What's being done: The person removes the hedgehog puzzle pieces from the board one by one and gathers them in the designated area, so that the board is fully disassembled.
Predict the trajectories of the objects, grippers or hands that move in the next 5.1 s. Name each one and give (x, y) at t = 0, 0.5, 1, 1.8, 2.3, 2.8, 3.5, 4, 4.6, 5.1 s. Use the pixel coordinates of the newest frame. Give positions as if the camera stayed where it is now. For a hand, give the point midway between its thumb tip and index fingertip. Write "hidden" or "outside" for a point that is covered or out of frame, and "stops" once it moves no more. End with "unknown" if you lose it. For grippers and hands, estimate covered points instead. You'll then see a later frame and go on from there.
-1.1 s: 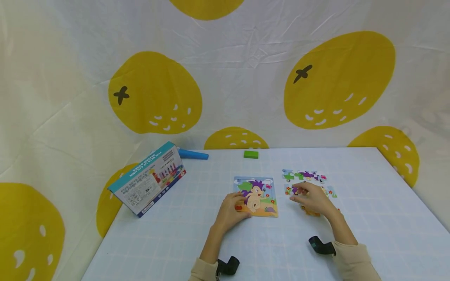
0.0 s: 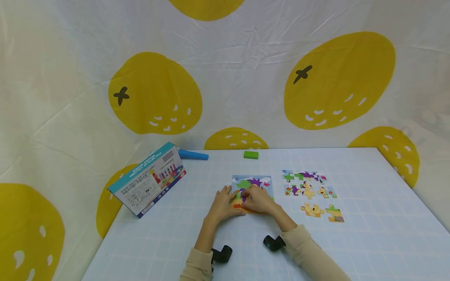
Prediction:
orange and green corner puzzle piece with red flower: (239, 204) (238, 201) (238, 200) (254, 199) (287, 202) (288, 209) stops
right hand: (241, 203) (239, 201) (239, 203) (258, 196) (289, 197) (286, 210) (286, 213) stops

